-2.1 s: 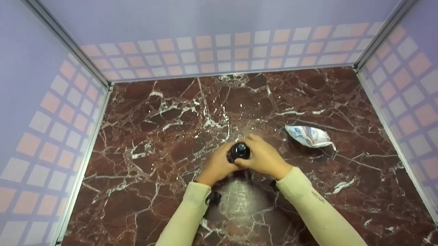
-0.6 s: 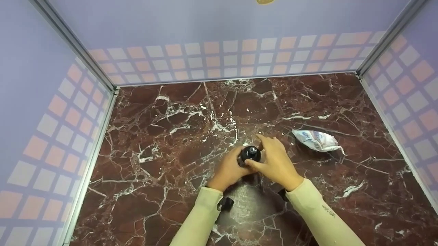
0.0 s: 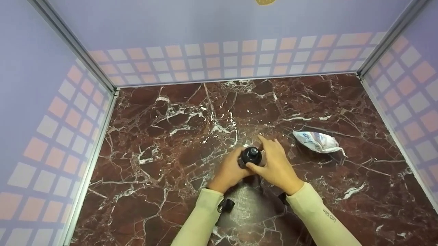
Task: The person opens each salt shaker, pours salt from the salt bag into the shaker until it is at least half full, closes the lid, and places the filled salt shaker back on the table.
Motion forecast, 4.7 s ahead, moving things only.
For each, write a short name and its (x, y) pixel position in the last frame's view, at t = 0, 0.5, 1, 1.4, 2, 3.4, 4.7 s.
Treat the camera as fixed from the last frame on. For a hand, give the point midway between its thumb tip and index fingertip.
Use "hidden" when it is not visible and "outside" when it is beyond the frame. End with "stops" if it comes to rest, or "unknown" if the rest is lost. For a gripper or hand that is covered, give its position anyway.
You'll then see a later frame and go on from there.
black shaker lid: (251, 156) (251, 156) (251, 155) (252, 155) (252, 154) (304, 181) (303, 179)
right hand: (250, 147) (251, 147) (250, 146) (251, 147) (251, 146) (299, 177) (300, 174)

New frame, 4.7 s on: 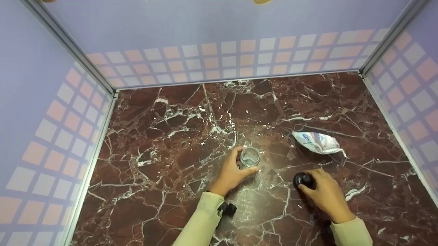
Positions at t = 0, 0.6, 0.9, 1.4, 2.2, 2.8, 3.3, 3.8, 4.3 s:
right hand: (299, 176) (299, 176) (299, 176) (300, 176) (300, 176) (300, 176) (324, 164) (320, 149) (317, 145)

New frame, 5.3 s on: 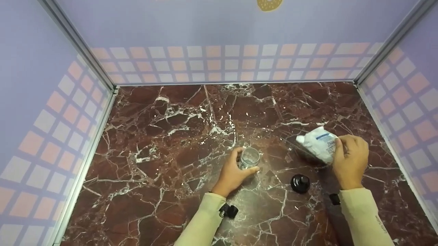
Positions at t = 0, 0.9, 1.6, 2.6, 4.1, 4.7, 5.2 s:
white salt bag: (318, 144) (299, 177) (279, 187) (289, 178) (305, 172) (293, 169) (288, 169)
left hand: (250, 156) (250, 156) (256, 161) (276, 167) (251, 151) (253, 159) (253, 159)
right hand: (334, 137) (314, 170) (288, 177) unknown

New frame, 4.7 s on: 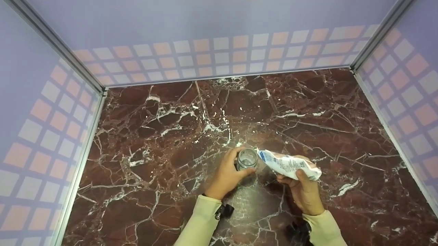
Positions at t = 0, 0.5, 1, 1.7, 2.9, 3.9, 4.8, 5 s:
right hand: (292, 161) (285, 161) (284, 159) (281, 160) (281, 160) (279, 160) stops

